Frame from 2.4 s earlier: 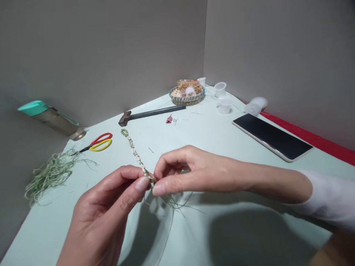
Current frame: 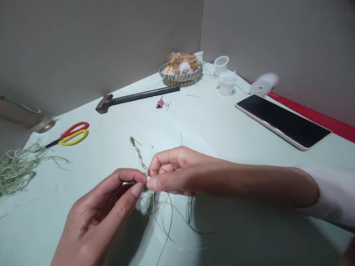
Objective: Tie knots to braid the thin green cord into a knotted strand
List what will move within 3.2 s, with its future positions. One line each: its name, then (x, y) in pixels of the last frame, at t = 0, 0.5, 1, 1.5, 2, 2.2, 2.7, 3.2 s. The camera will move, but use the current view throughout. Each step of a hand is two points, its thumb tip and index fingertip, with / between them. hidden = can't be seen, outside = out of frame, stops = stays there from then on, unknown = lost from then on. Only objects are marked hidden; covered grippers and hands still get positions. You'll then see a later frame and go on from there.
green braided cord with white beads: (143, 163) (145, 187) (143, 163) (142, 155) (142, 155) (141, 156) (142, 159) (144, 160)
right hand: (152, 197)/(155, 190) (158, 208)/(159, 204) (155, 179)/(156, 185) (155, 167)/(156, 176) (154, 170)/(157, 180) (154, 172)/(157, 180) (153, 177)/(157, 185) (153, 179)/(157, 188)

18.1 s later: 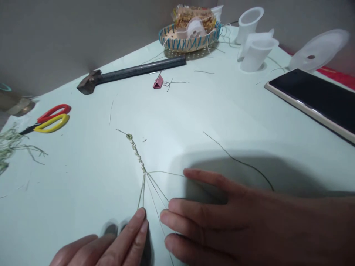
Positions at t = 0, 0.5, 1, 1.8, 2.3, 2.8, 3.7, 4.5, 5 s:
right hand: outside/(180, 257) outside/(178, 253) outside/(182, 262) (181, 205)/(189, 184) (167, 182)/(169, 188) (172, 185)/(182, 199) (173, 189)/(184, 199) (165, 201)/(166, 210) (154, 210)/(158, 214)

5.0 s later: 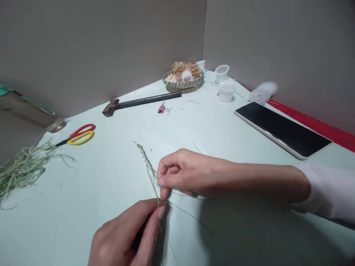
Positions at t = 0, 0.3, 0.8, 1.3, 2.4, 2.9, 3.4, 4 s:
right hand: (160, 185)/(162, 189) (155, 184)/(154, 201) (152, 188)/(160, 200) (156, 188)/(162, 201) (154, 185)/(160, 191) (159, 184)/(155, 184) (191, 138)/(196, 142) (162, 196)/(156, 196)

